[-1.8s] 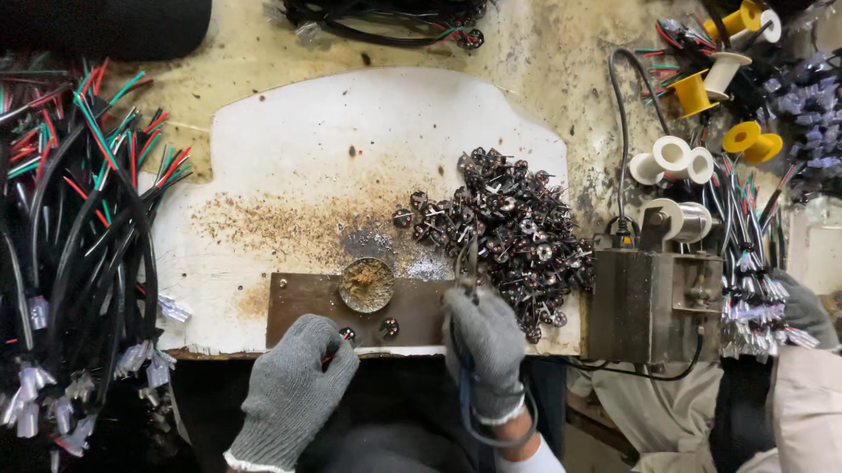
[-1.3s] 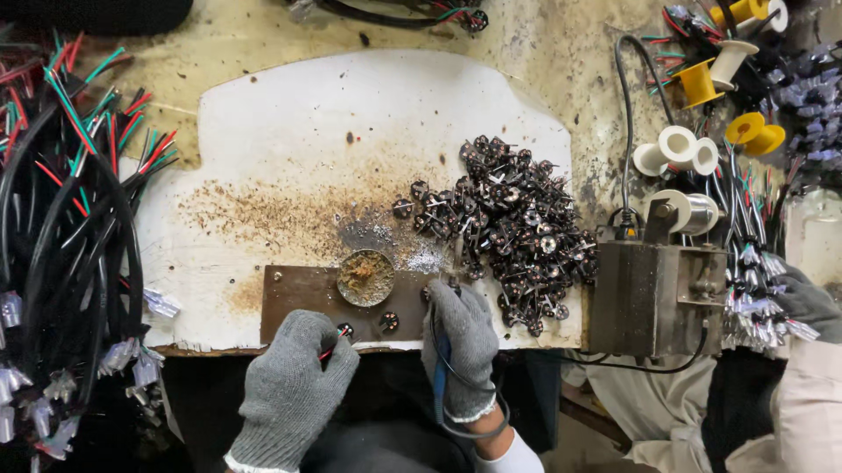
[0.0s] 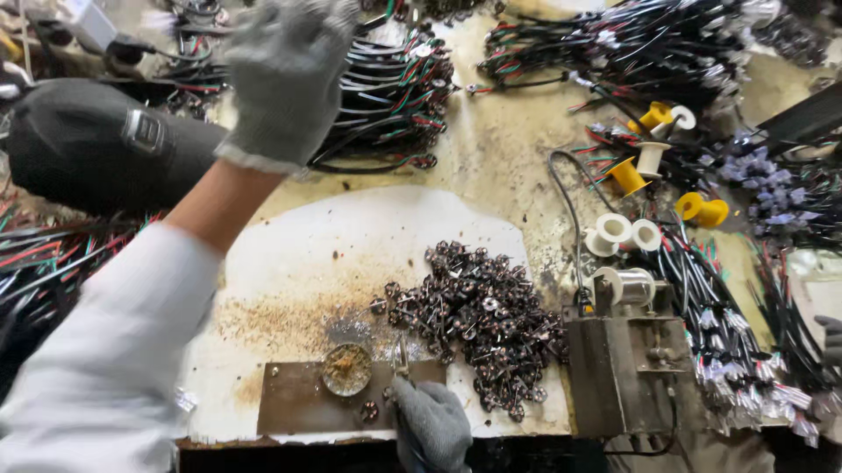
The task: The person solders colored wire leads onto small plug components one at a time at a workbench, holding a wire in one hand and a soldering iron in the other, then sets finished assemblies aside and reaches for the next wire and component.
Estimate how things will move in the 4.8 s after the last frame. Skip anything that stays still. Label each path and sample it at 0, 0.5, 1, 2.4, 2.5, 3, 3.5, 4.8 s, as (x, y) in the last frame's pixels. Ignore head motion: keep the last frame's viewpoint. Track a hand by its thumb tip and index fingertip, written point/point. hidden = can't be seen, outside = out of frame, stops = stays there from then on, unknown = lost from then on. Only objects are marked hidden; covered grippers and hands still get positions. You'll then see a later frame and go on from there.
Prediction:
blue-handled soldering iron: (405, 401) (417, 397) (450, 417) (436, 458) (438, 459) (453, 455) (432, 455) (473, 438)
black cable with colored leads: hidden hidden hidden (380, 453) (383, 449) (392, 447) outside (358, 451)
small round black plug component: (389, 393) (399, 378) stops
left hand: (337, 21)/outside (225, 284)/(193, 290) (146, 326)/(118, 340) (363, 471)/(369, 463) (365, 466)/(369, 459) (373, 460)/(376, 445) (342, 466)/(348, 467) (353, 457)/(356, 455)
right hand: (402, 386)/(407, 368) (417, 370)/(429, 346) (433, 389)/(442, 359) (390, 467)/(415, 408) (394, 458)/(422, 401) (403, 460)/(433, 411) (380, 470)/(409, 414) (432, 425)/(469, 393)

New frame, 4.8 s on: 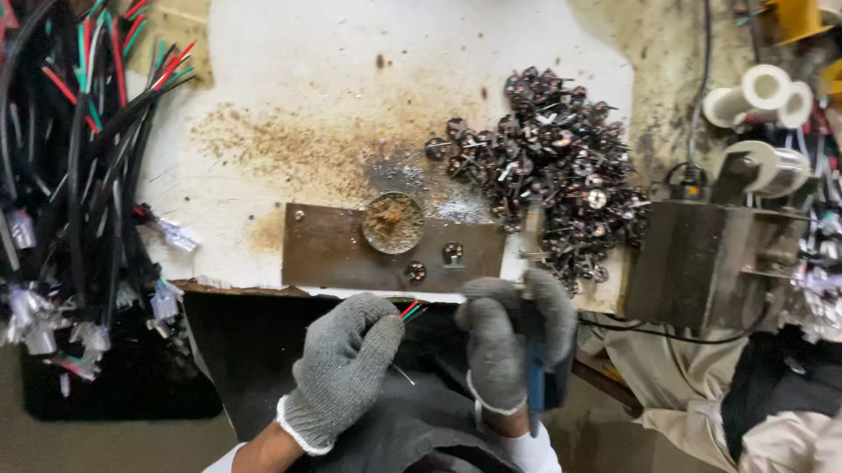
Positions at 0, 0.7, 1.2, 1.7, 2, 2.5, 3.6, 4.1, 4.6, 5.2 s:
blue-handled soldering iron: (533, 322) (489, 329) (490, 340) (479, 345) (480, 316) (491, 326) (471, 323) (482, 340) (499, 357) (471, 369)
black cable with colored leads: (399, 319) (391, 345) (403, 372) (411, 362) (403, 334) (350, 317) (355, 311) (342, 316) (373, 319) (373, 322)
left hand: (394, 325)/(395, 322) (415, 367)/(406, 368) (412, 347)/(409, 343) (410, 345)/(403, 333) (403, 334)/(396, 321) (366, 304)/(362, 295) (379, 295)/(374, 282) (363, 291)/(353, 286) (395, 300)/(385, 293) (395, 303)/(382, 295)
right hand: (482, 302)/(537, 276) (434, 323)/(470, 268) (434, 346)/(476, 301) (428, 341)/(458, 299) (431, 331)/(462, 273) (445, 304)/(470, 272) (453, 322)/(472, 278) (450, 326)/(452, 307) (463, 345)/(463, 333) (441, 355)/(446, 332)

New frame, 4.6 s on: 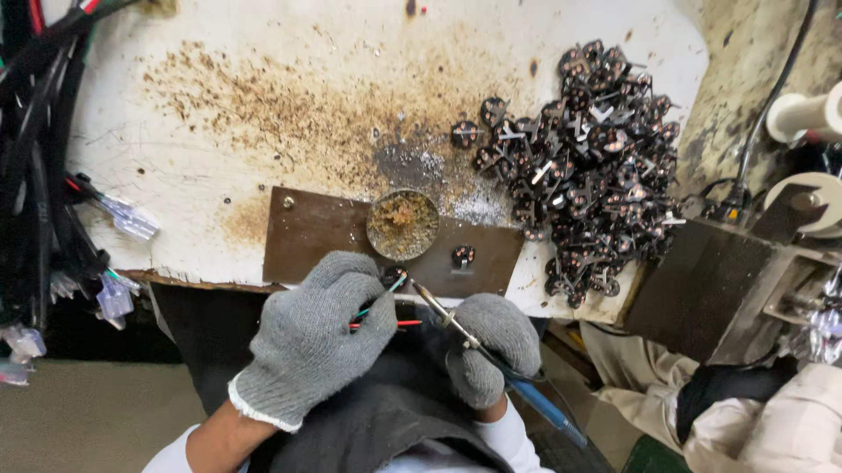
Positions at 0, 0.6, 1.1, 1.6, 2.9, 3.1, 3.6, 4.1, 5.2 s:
blue-handled soldering iron: (491, 359) (461, 372) (468, 364) (481, 355) (650, 408) (565, 329) (496, 319) (438, 331) (499, 333)
black cable with colored leads: (362, 318) (362, 322) (363, 317) (368, 318) (368, 308) (368, 306) (375, 305) (296, 289) (385, 321)
small round black plug component: (393, 277) (393, 277) (393, 277) (393, 277) (396, 279) (394, 275) (394, 280) (307, 255) (395, 286)
left hand: (389, 298)/(378, 289) (388, 301)/(375, 292) (390, 301)/(374, 292) (394, 306)/(378, 293) (397, 294)/(377, 290) (396, 294)/(376, 290) (400, 296)/(380, 292) (319, 269)/(299, 269) (388, 340)/(377, 314)
right hand: (455, 344)/(454, 326) (430, 355)/(437, 328) (434, 363)/(446, 326) (449, 337)/(450, 317) (577, 342)/(591, 329) (530, 294)/(562, 272) (469, 265)/(494, 249) (408, 280)/(422, 267) (456, 325)/(470, 301)

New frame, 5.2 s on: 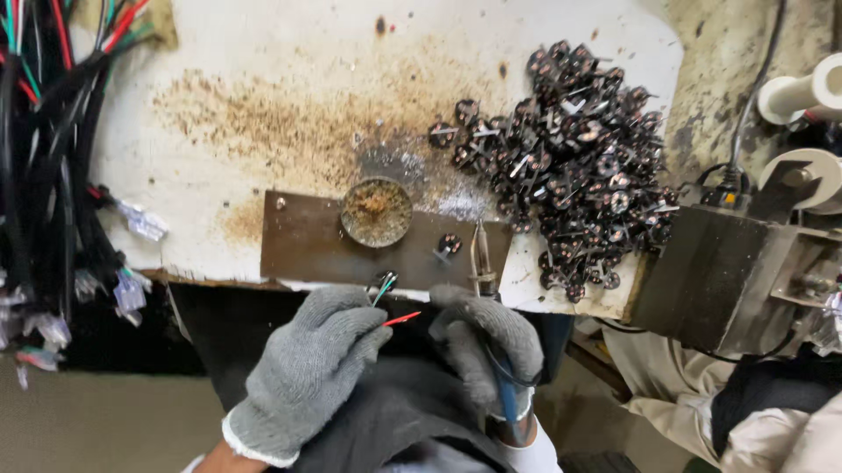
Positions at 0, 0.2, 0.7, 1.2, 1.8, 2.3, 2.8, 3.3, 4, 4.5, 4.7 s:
blue-handled soldering iron: (495, 328) (472, 331) (476, 319) (477, 310) (426, 309) (414, 311) (430, 310) (426, 313) (454, 366) (431, 352) (464, 362)
black cable with colored leads: (382, 318) (400, 327) (364, 339) (310, 284) (344, 311) (354, 273) (348, 299) (358, 298) (360, 307) stops
small round black plug component: (385, 281) (405, 295) (387, 288) (354, 270) (393, 272) (367, 289) (382, 271) (383, 271) (380, 280) stops
left hand: (385, 337)/(373, 311) (402, 348)/(391, 324) (387, 326)/(378, 316) (345, 277)/(328, 275) (372, 296)/(365, 293) (357, 281)/(371, 286) (371, 294)/(359, 280) (384, 301)/(359, 291) (383, 310)/(356, 299) stops
right hand: (453, 323)/(465, 298) (422, 337)/(448, 296) (440, 299)/(479, 272) (434, 299)/(461, 285) (397, 299)/(416, 274) (384, 293)/(395, 273) (399, 285)/(409, 276) (397, 281)/(406, 277) (416, 373)/(430, 331) (411, 358)/(415, 335) (431, 350)/(436, 334)

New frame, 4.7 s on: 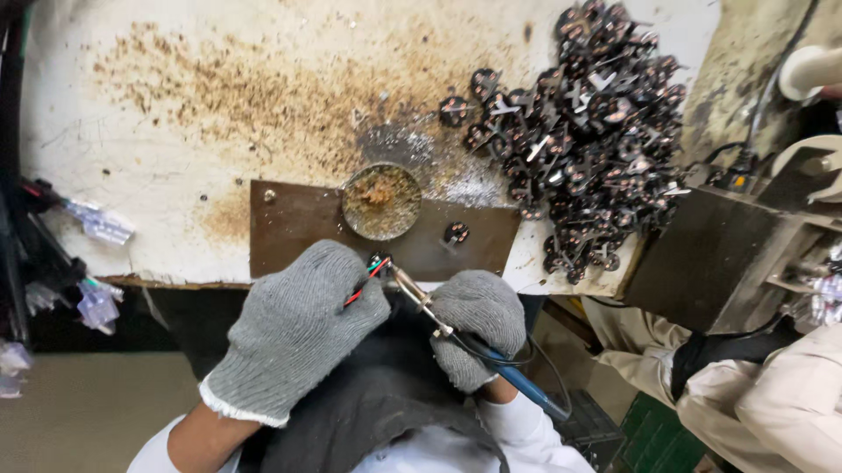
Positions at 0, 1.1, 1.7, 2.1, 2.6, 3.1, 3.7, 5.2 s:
blue-handled soldering iron: (467, 344) (445, 343) (600, 378) (515, 293) (520, 273) (493, 284) (528, 312) (543, 257)
black cable with colored leads: (355, 294) (365, 286) (366, 278) (363, 278) (290, 279) (286, 278) (294, 278) (315, 289)
small round black plug component: (379, 264) (382, 256) (384, 253) (382, 254) (313, 244) (317, 242) (323, 241) (344, 254)
small round black plug component: (455, 234) (455, 234) (455, 234) (455, 234) (475, 226) (452, 244) (487, 265) (393, 254)
left hand: (383, 301)/(358, 284) (390, 284)/(362, 280) (387, 272)/(359, 274) (389, 267)/(362, 271) (314, 266)/(288, 274) (316, 265)/(288, 272) (324, 263)/(294, 271) (349, 276)/(322, 280)
right hand: (433, 333)/(437, 317) (418, 341)/(430, 310) (568, 346)/(563, 315) (508, 251)/(498, 234) (473, 225)/(515, 203) (465, 237)/(478, 236) (489, 258)/(505, 258) (523, 221)/(553, 210)

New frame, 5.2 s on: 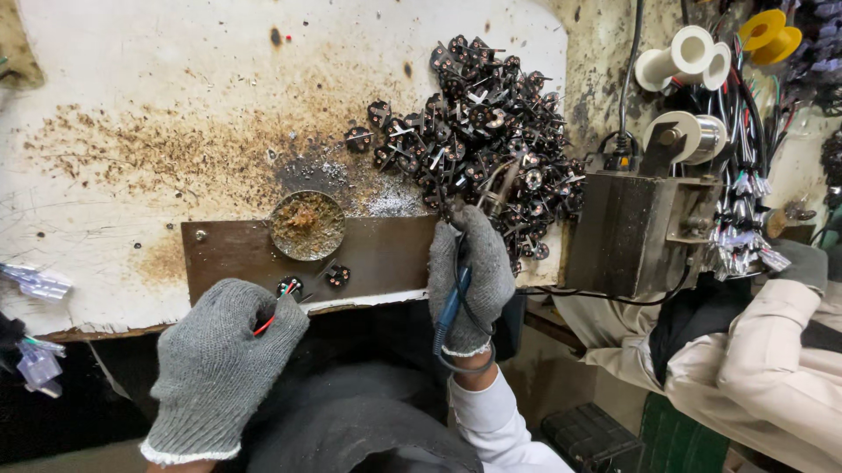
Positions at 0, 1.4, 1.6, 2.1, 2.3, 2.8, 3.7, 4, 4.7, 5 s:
blue-handled soldering iron: (468, 256) (380, 300) (393, 285) (395, 315) (374, 303) (364, 278) (464, 284) (449, 328) (432, 324) (436, 325)
black cable with colored leads: (264, 325) (288, 325) (290, 320) (216, 391) (136, 353) hidden hidden hidden hidden hidden
black cable with colored leads: hidden hidden hidden hidden hidden hidden outside (392, 338) (342, 343) (355, 333)
small round black plug component: (289, 288) (307, 292) (309, 288) (266, 329) (210, 113) hidden hidden hidden hidden hidden
small round black plug component: (455, 213) hidden hidden hidden hidden hidden (375, 232) stops
left hand: (297, 308)/(270, 315) (307, 309)/(283, 320) (304, 308)/(279, 319) (191, 379)/(168, 355) (71, 262)/(29, 229) outside outside (345, 354)/(357, 324) (343, 350)/(346, 335) (348, 350)/(351, 334)
right hand: (446, 228)/(466, 213) (366, 269)/(371, 255) (382, 277)/(375, 255) (358, 300)/(354, 276) (356, 295)/(359, 276) (351, 273)/(355, 260) (431, 254)/(449, 228) (394, 329)/(419, 295) (394, 331)/(418, 294) (380, 333)/(415, 279)

